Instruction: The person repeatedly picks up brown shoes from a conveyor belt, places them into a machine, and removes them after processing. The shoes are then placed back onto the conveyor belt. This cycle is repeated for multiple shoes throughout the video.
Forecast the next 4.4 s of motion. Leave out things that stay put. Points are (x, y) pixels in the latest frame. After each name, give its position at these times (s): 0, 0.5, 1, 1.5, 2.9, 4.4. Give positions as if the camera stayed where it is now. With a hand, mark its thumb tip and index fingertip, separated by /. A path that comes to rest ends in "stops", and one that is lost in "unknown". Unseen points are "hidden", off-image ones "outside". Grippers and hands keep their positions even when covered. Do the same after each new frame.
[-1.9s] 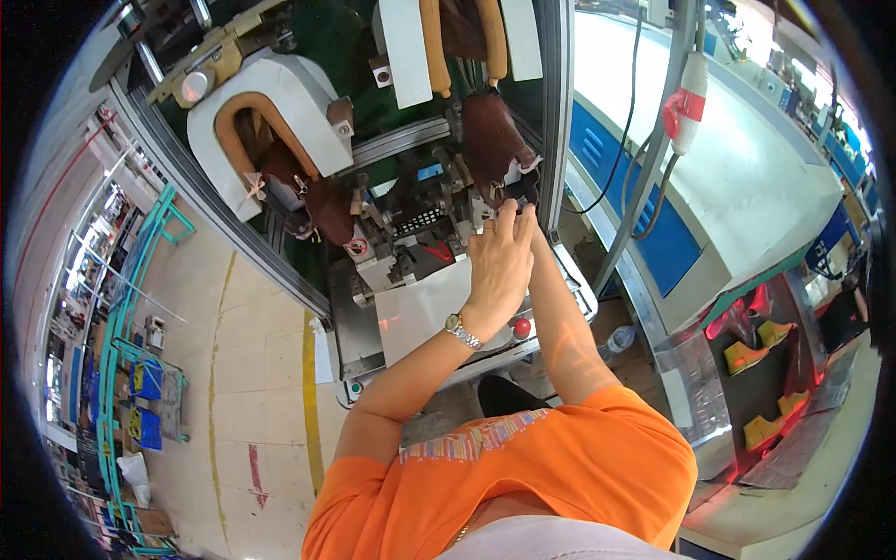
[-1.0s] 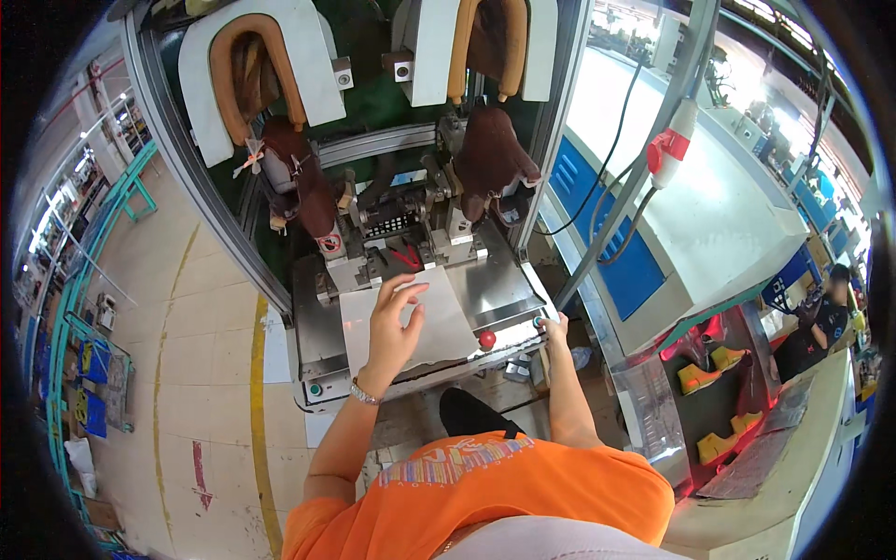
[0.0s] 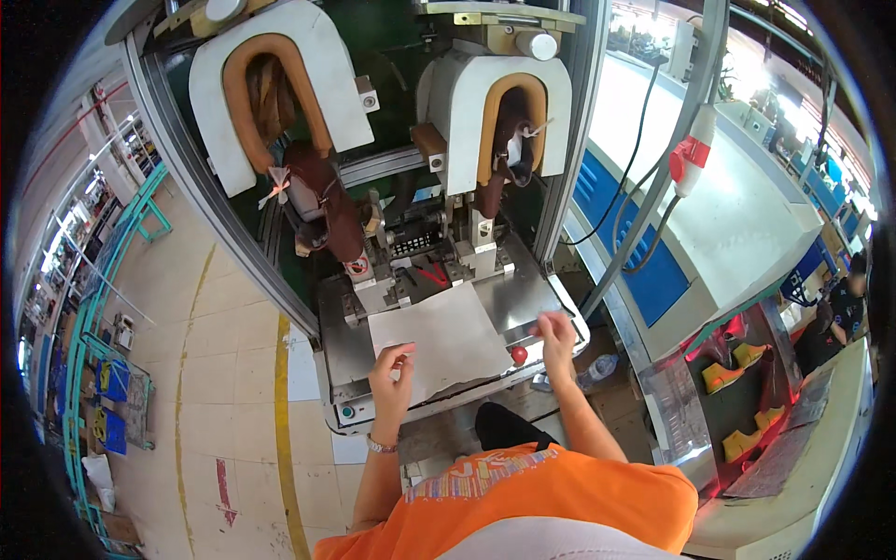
brown leather boot upper: (323, 200) (323, 200) (312, 229) (506, 314) (726, 395) (726, 395)
brown leather boot upper: hidden hidden hidden hidden (779, 385) (795, 360)
left hand: (409, 358)/(411, 348) (388, 393)/(388, 380) (370, 386)/(364, 369) (475, 367)/(467, 326) (720, 319)/(730, 287) (729, 302)/(735, 276)
right hand: (543, 319)/(542, 318) (474, 248)/(474, 245) (298, 164)/(288, 155) (567, 239)/(565, 216) (697, 425)/(701, 420) (805, 380)/(807, 371)

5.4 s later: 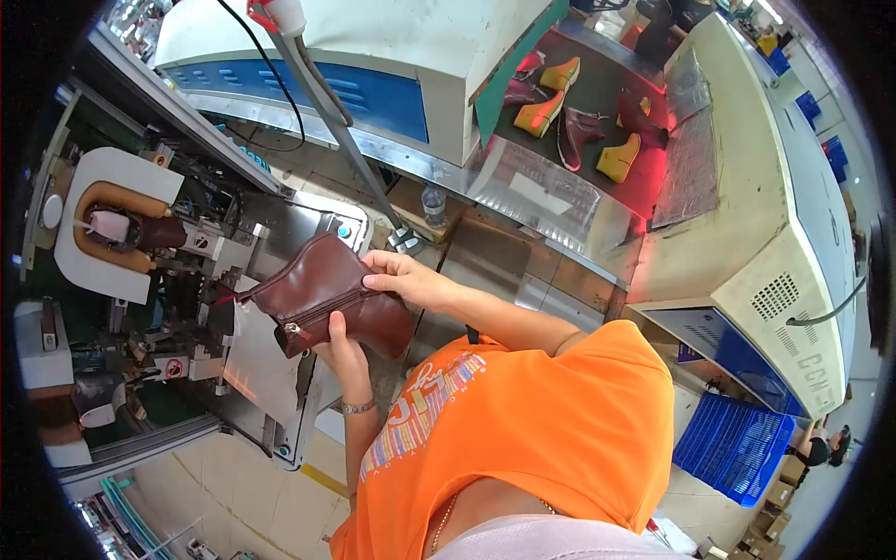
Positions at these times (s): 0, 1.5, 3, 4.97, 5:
brown leather boot upper: (330, 298) (117, 403) (109, 400) (106, 412) (106, 412)
left hand: (336, 314)/(303, 301) (109, 404)/(108, 398) (152, 413)/(132, 408) (296, 439)/(282, 449) (298, 436)/(286, 445)
right hand: (365, 283)/(352, 278) (100, 355)/(98, 352) (168, 334)/(164, 347) (196, 356)/(194, 350) (200, 356)/(198, 350)

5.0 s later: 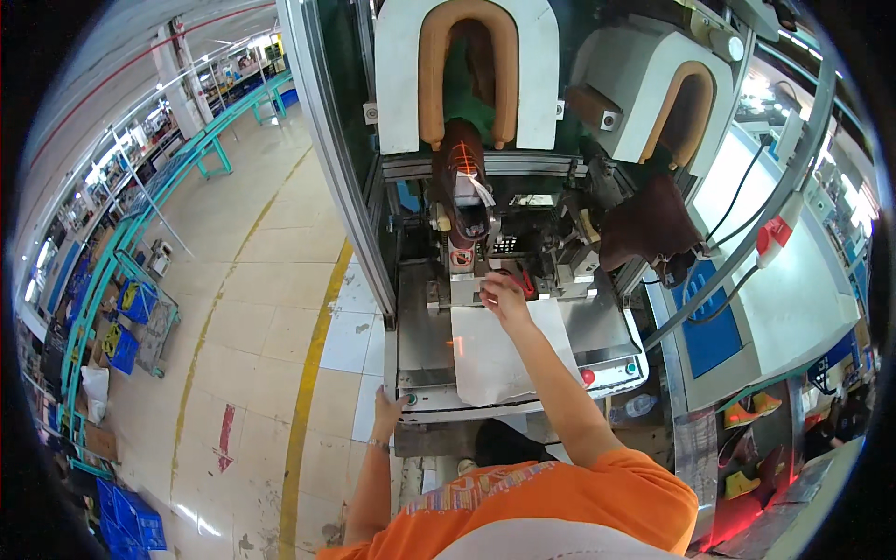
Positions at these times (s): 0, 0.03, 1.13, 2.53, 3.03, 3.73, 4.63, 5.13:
brown leather boot upper: (650, 227) (650, 227) (650, 227) (727, 434) (742, 449) (759, 438) (785, 432) (803, 454)
left hand: (404, 395)/(379, 381) (408, 397)/(383, 383) (411, 395)/(379, 381) (676, 458)/(679, 433) (725, 458)/(726, 441) (753, 446)/(749, 431) (785, 432)/(781, 422) (766, 494)/(782, 480)
right hand: (485, 278)/(486, 272) (487, 283)/(488, 277) (670, 307)/(666, 299) (720, 430)/(742, 408) (746, 491)/(751, 488) (754, 484)/(764, 494) (785, 461)/(780, 456) (792, 473)/(791, 460)

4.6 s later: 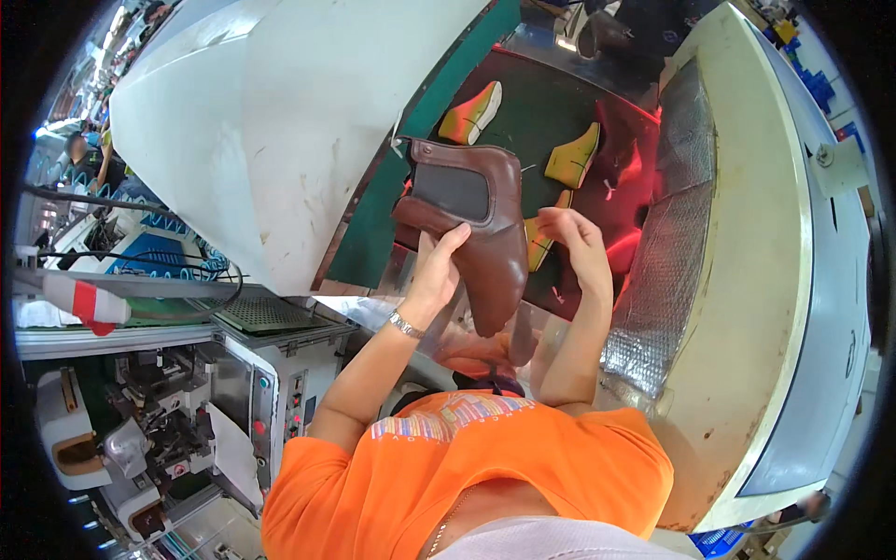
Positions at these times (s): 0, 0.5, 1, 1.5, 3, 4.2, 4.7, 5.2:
brown leather boot upper: (473, 217) (568, 213) (546, 111) (518, 125) stops
brown leather boot upper: (146, 514) (146, 514) (146, 514) (146, 514) (146, 514) (151, 509) (148, 522) (149, 533)
left hand: (466, 227)/(457, 203) (518, 375)/(534, 333) (401, 407)/(401, 379) (385, 400)/(388, 373) (192, 543)/(185, 538) (157, 509)/(164, 507) (158, 524)/(161, 527) (148, 547)/(143, 547)
right hand: (561, 214)/(549, 202) (593, 234)/(562, 215) (568, 122)/(575, 121) (468, 287)/(475, 276) (292, 343)/(292, 337) (281, 346)/(289, 336) (280, 336)/(295, 314) (246, 394)/(241, 379)

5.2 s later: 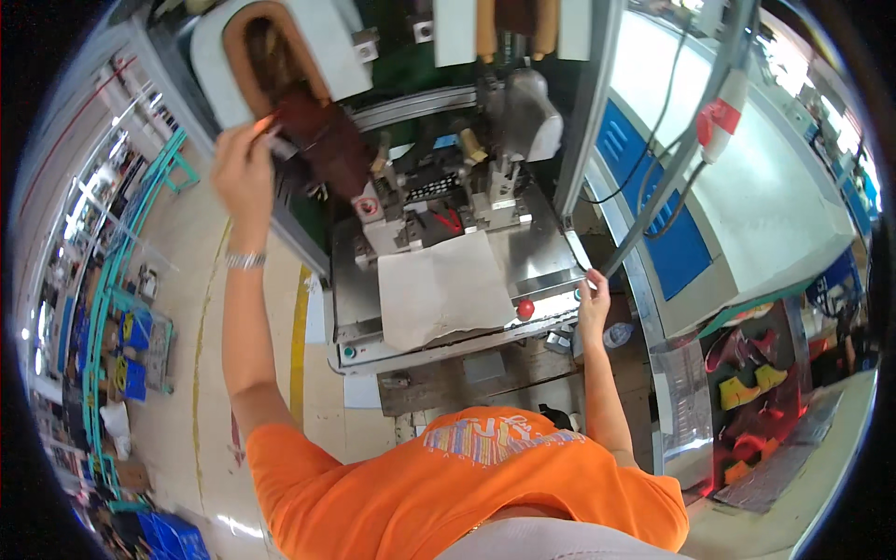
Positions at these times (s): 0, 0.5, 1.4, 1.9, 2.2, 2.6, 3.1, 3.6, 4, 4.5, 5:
brown leather boot upper: (319, 140) (627, 300) (786, 395) (753, 373) (753, 371) (757, 369) (757, 369) (757, 369) hidden hidden hidden
brown leather boot upper: (745, 434) (745, 434) (745, 434) (745, 434) (745, 434) (745, 434) (752, 422) (707, 368) (597, 369) (379, 233) (351, 147)
left hand: (259, 135)/(258, 121) (623, 254)/(639, 249) (774, 282)/(790, 264) (759, 278)/(779, 259) (760, 278)/(780, 259) (762, 280)/(779, 260) (760, 308)/(773, 286) (701, 330)/(701, 340) (600, 305)/(599, 323) (316, 210)/(328, 206) (301, 128)/(308, 124)
right hand: (582, 283)/(591, 271) (559, 372)/(621, 299) (789, 411)/(787, 408) (746, 373)/(738, 399) (740, 375)/(741, 398) (713, 457)/(717, 464) (759, 431)/(759, 433) (723, 397)/(723, 396) (654, 327)/(628, 297) (400, 170)/(395, 166) (362, 101)/(364, 99)

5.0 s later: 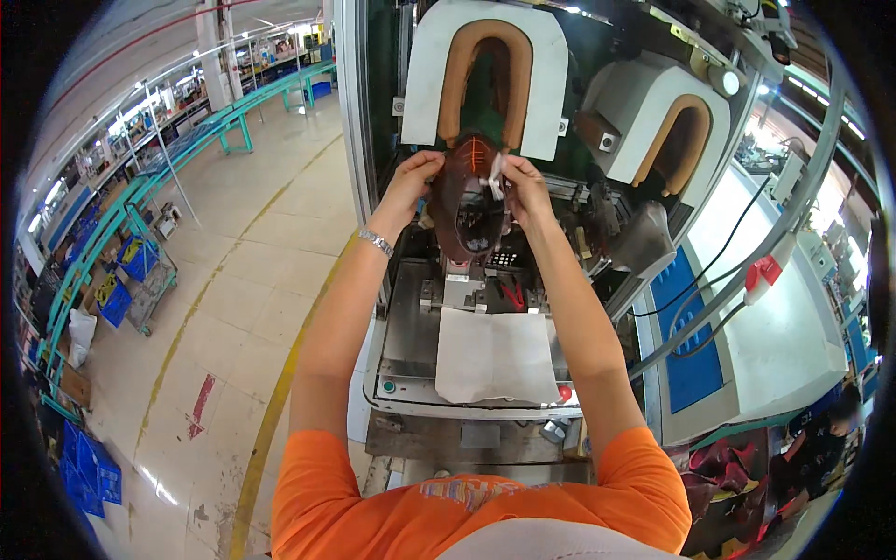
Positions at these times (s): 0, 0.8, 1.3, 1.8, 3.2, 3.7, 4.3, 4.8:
left hand: (439, 161)/(445, 160) (471, 212)/(475, 195) (470, 250)/(480, 229) (472, 258)/(481, 223) (376, 393)/(354, 371) (375, 384)/(354, 370) (476, 370)/(477, 363) (675, 465)/(678, 460)
right hand: (502, 163)/(503, 161) (495, 250)/(484, 253) (482, 240)/(470, 239) (477, 249)/(459, 244) (532, 346)/(528, 359) (557, 368)/(551, 375) (650, 451)/(638, 454) (667, 510)/(665, 508)

